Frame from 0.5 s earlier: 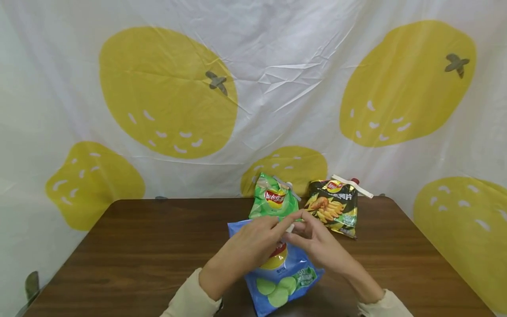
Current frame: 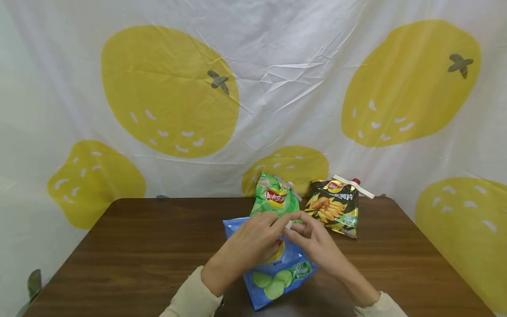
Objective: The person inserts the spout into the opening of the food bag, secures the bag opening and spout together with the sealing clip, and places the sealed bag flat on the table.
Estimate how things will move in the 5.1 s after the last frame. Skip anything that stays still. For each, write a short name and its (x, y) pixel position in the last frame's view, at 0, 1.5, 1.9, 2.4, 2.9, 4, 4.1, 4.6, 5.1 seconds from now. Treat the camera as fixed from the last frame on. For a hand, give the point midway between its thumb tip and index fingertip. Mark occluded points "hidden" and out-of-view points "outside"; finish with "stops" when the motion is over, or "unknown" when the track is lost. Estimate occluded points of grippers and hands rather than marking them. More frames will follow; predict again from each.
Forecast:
white spout: (288, 225) (270, 220) (270, 221) (270, 220) (272, 222) (269, 218) (269, 220) (266, 221) (264, 223)
red sealing clip: hidden hidden (284, 299) (299, 248) (278, 238) (274, 231) (273, 232) (271, 232) (268, 233)
left hand: (288, 224) (268, 223) (267, 222) (266, 222) (271, 226) (269, 219) (269, 220) (266, 223) (265, 226)
right hand: (283, 220) outside (292, 305) (306, 260) (290, 243) (272, 223) (271, 222) (267, 224) (267, 225)

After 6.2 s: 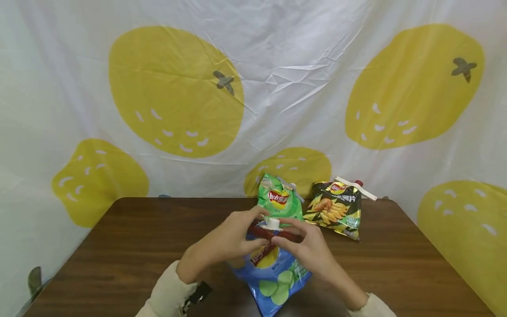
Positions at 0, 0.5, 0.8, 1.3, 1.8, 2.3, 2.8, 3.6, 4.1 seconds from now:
blue chip bag: (271, 267) (269, 256) (268, 254) (273, 267) (272, 268) (266, 269) (261, 267) (231, 244) hidden
white spout: (273, 224) (280, 216) (281, 217) (292, 234) (293, 239) (289, 239) (287, 236) (263, 216) hidden
red sealing clip: (274, 234) (275, 223) (276, 224) (280, 232) (278, 234) (276, 233) (273, 235) (254, 217) hidden
left hand: (271, 224) (263, 210) (265, 214) (275, 225) (277, 229) (277, 230) (270, 223) (219, 232) unknown
right hand: (275, 225) (283, 217) (280, 217) (276, 231) (273, 234) (272, 233) (277, 235) (259, 211) unknown

